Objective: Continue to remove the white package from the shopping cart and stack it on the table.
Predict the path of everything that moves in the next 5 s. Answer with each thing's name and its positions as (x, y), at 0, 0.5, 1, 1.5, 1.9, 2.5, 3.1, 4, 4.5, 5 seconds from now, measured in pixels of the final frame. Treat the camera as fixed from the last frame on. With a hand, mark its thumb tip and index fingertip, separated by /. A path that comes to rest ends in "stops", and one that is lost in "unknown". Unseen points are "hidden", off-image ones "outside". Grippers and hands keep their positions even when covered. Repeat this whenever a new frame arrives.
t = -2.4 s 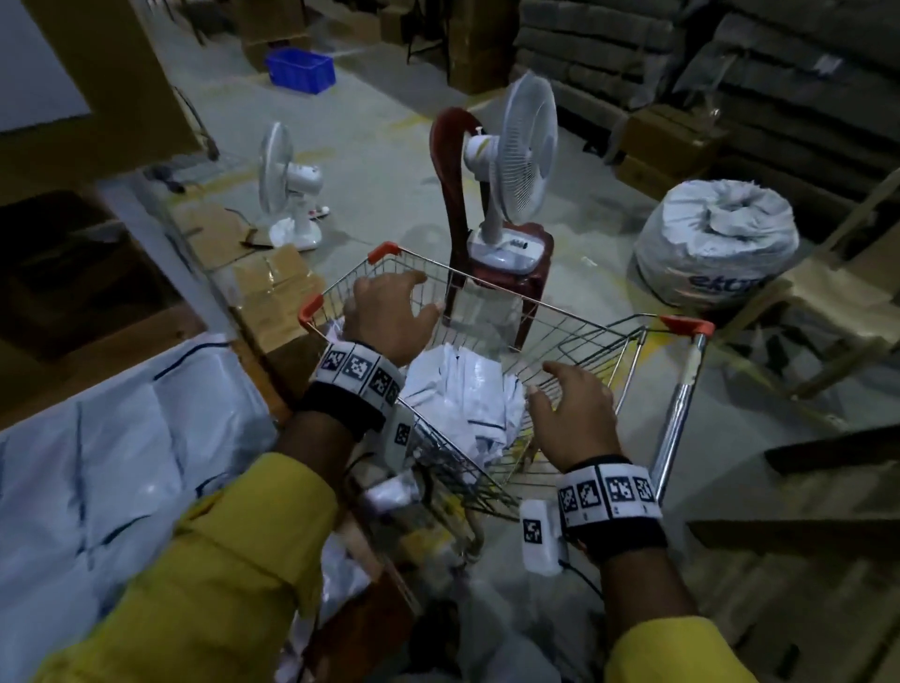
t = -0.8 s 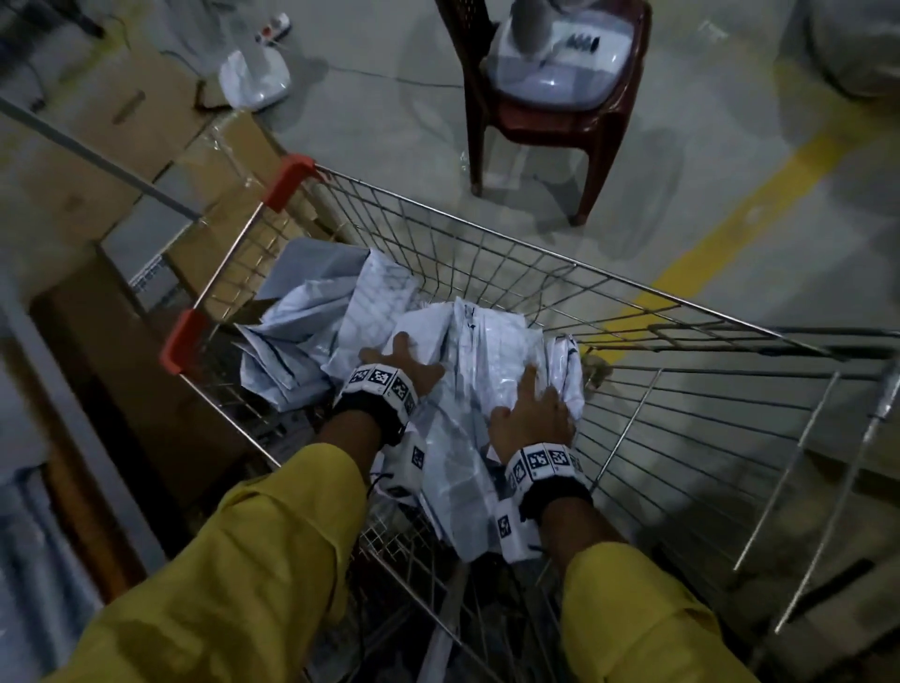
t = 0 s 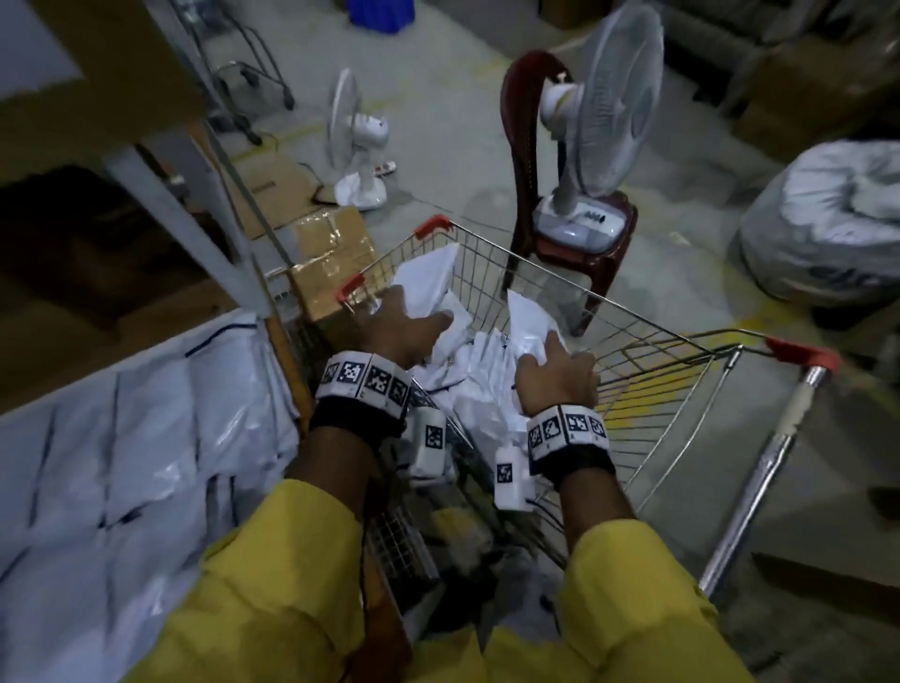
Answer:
white plastic mailer package: (425, 284) (290, 324) outside outside outside outside outside stops
white plastic mailer package: (530, 330) (492, 336) (305, 460) (11, 496) outside (75, 434) (85, 449) stops
left hand: (449, 315)/(397, 291) (331, 368)/(254, 321) outside outside outside outside outside (338, 487)/(271, 403) (510, 432)/(474, 374) (482, 423)/(477, 372)
right hand: (530, 356)/(552, 332) (493, 401)/(517, 345) (279, 626)/(310, 486) outside outside outside/(41, 449) outside/(7, 439) (482, 569)/(516, 499) (598, 460)/(617, 419) (529, 384)/(541, 368)

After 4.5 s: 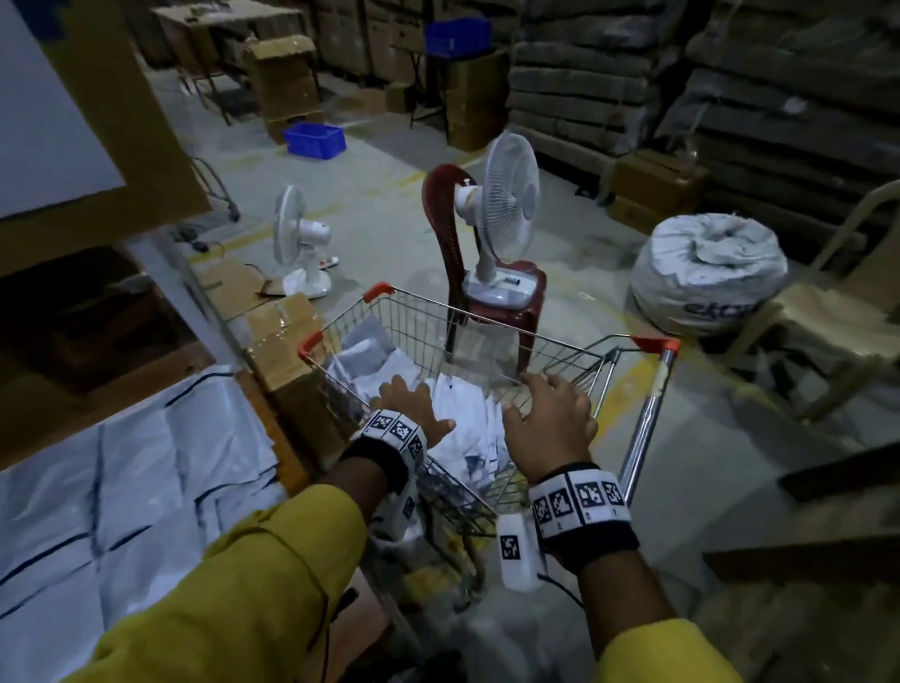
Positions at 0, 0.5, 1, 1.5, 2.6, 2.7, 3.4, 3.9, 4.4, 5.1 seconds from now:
white plastic mailer package: hidden hidden hidden hidden (417, 426) (417, 425) (409, 359) (336, 306) (48, 457) outside
white plastic mailer package: hidden hidden (457, 419) (457, 419) (457, 419) (461, 417) (466, 407) (438, 324) (306, 370) (270, 507)
left hand: (455, 417)/(422, 382) (436, 435)/(428, 396) (394, 444)/(390, 422) (442, 438)/(420, 424) (444, 456)/(422, 434) (440, 457)/(424, 433) (432, 376)/(407, 348) (366, 333)/(321, 287) (136, 478)/(17, 429) outside
right hand: (510, 402)/(521, 377) (469, 393)/(477, 382) (468, 427)/(477, 420) (459, 443)/(474, 425) (450, 425)/(475, 405) (447, 437)/(474, 405) (453, 419)/(479, 397) (425, 362)/(447, 312) (295, 443)/(310, 352) (234, 597)/(262, 501)

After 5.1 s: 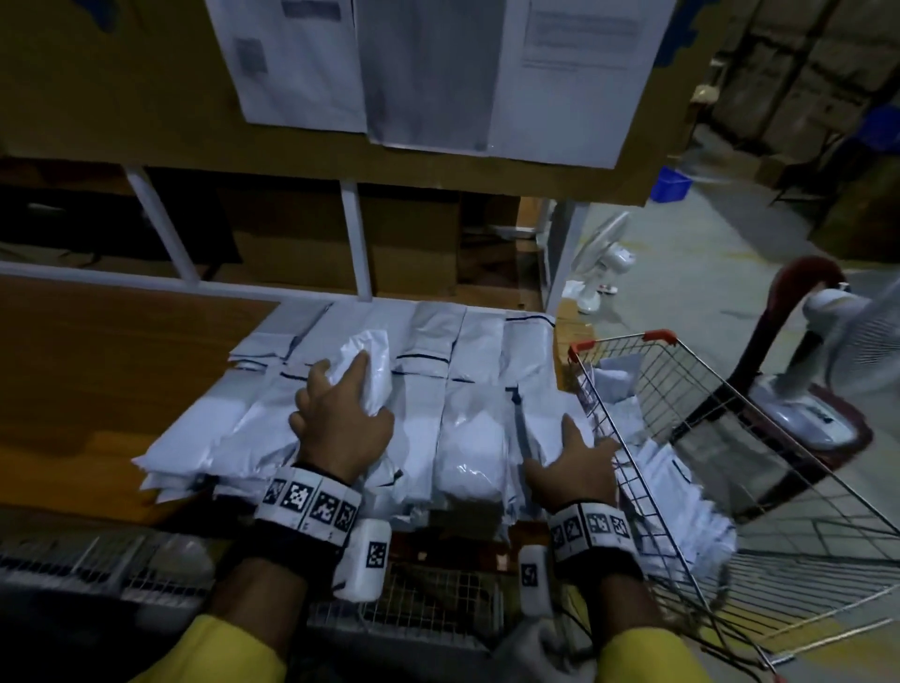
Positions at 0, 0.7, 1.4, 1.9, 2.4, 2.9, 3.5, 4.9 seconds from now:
white plastic mailer package: (361, 373) (378, 389) (399, 416) (401, 424) stops
white plastic mailer package: (555, 427) (533, 435) (535, 442) (546, 453) stops
left hand: (386, 408)/(362, 349) (413, 404)/(384, 363) (418, 424)/(405, 387) (403, 395)/(391, 372) (635, 335)/(611, 311) (727, 383)/(715, 357) (695, 417)/(677, 402) (633, 495)/(615, 475)
right hand: (529, 459)/(568, 417) (518, 450)/(556, 425) (532, 456)/(557, 429) (545, 456)/(564, 437) (657, 476)/(687, 452) (737, 478)/(764, 470) (720, 469)/(740, 471) (677, 489)/(705, 494)

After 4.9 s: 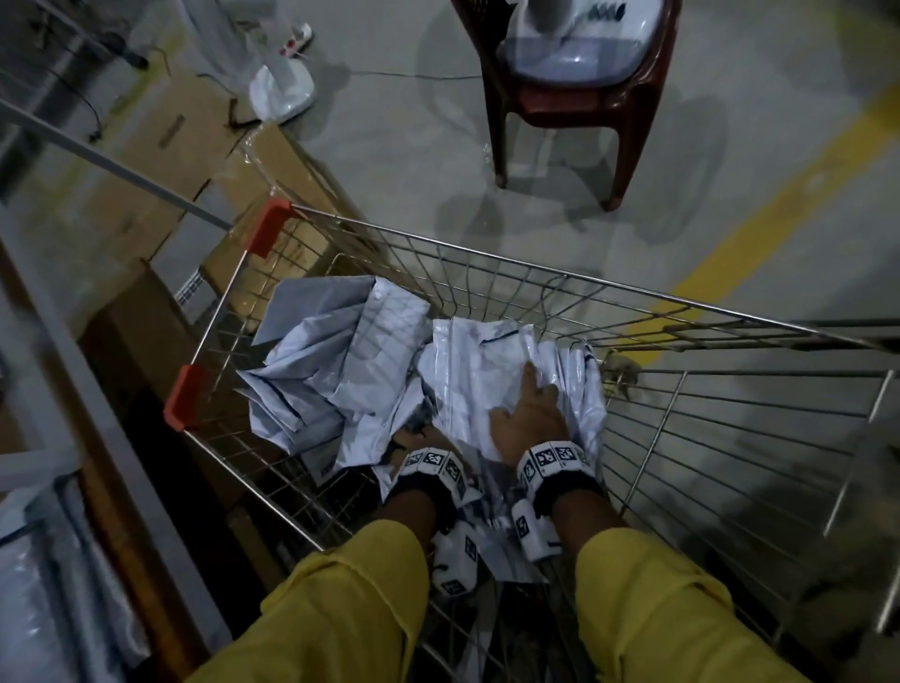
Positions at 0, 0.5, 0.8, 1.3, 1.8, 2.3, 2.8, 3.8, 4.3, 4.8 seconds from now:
white plastic mailer package: (419, 420) (392, 424) (353, 434) hidden hidden hidden hidden outside outside outside
white plastic mailer package: (503, 373) (478, 379) (487, 381) (427, 454) hidden hidden outside outside outside outside
left hand: (457, 470)/(427, 445) (423, 438)/(403, 426) (394, 434)/(393, 402) (140, 639)/(97, 526) unknown
right hand: (495, 408)/(533, 363) (453, 449)/(498, 374) (453, 430)/(503, 379) (343, 636)/(456, 473) unknown

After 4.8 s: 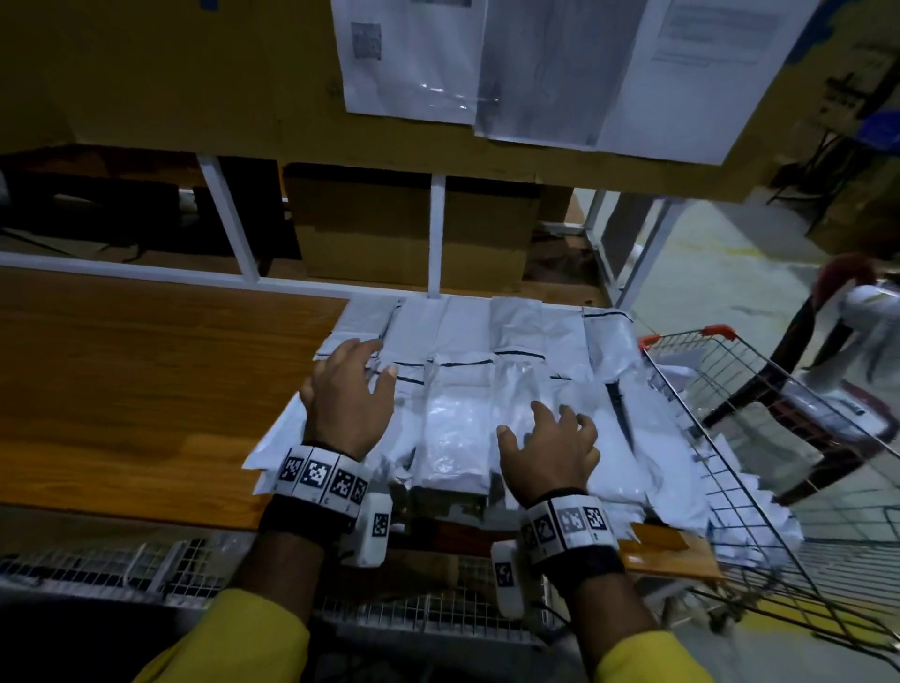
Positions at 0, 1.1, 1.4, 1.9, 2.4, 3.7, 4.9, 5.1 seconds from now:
white plastic mailer package: (737, 392) (737, 392) (737, 392) (737, 392) (700, 401) (818, 332) (708, 341) (623, 344)
white plastic mailer package: hidden hidden hidden (757, 447) (725, 456) (845, 433) (791, 418) (743, 407)
left hand: (394, 364)/(385, 345) (868, 365)/(848, 342) (812, 383)/(800, 369) (735, 405)/(725, 397) (689, 422)/(683, 410) (818, 371)/(791, 334) (727, 406)/(678, 341) (652, 404)/(603, 344)
right hand: (509, 424)/(538, 404) (895, 483)/outside (878, 462)/(895, 467) (753, 460)/(763, 472) (705, 466)/(740, 471) (868, 430)/(872, 436) (877, 452)/(853, 422) (808, 437)/(803, 406)

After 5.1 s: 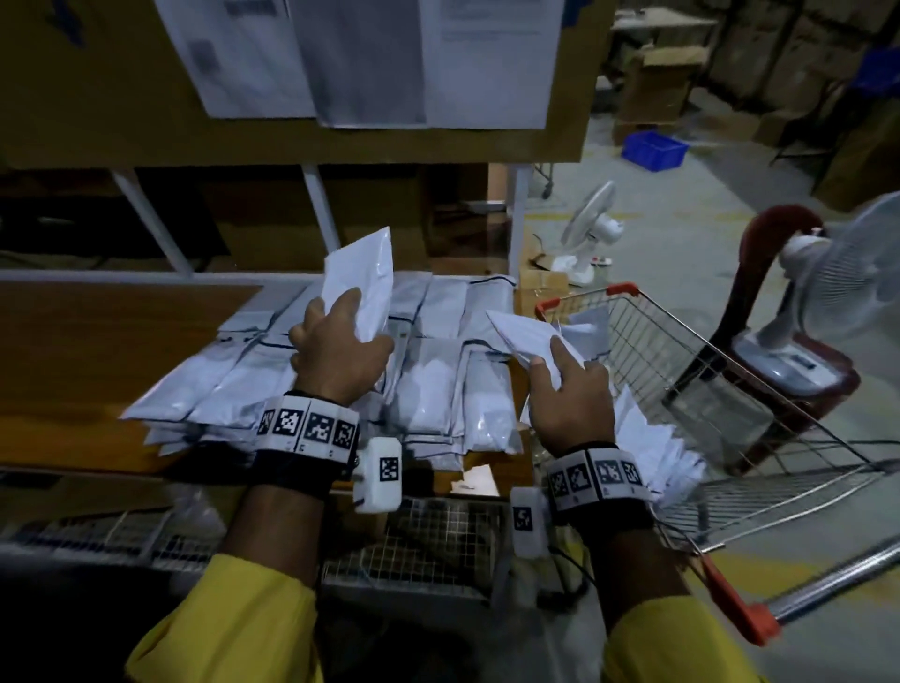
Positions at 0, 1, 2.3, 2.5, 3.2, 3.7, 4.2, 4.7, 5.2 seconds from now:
white plastic mailer package: (359, 286) (325, 293) (363, 344) (366, 350) (366, 350) hidden hidden hidden hidden
white plastic mailer package: (532, 344) (493, 386) (485, 381) (490, 395) (490, 395) hidden hidden hidden hidden
left hand: (384, 335)/(353, 289) (338, 330)/(321, 295) (386, 378)/(364, 347) (390, 369)/(365, 347) (533, 291)/(515, 262) (684, 324)/(662, 305) (688, 356)/(673, 339) (631, 397)/(624, 385) (619, 397)/(612, 388)
right hand: (539, 357)/(560, 335) (473, 407)/(480, 380) (465, 366)/(483, 349) (462, 369)/(481, 352) (590, 382)/(608, 366) (719, 416)/(737, 407) (704, 405)/(719, 407) (624, 436)/(650, 444) (647, 443)/(670, 446)

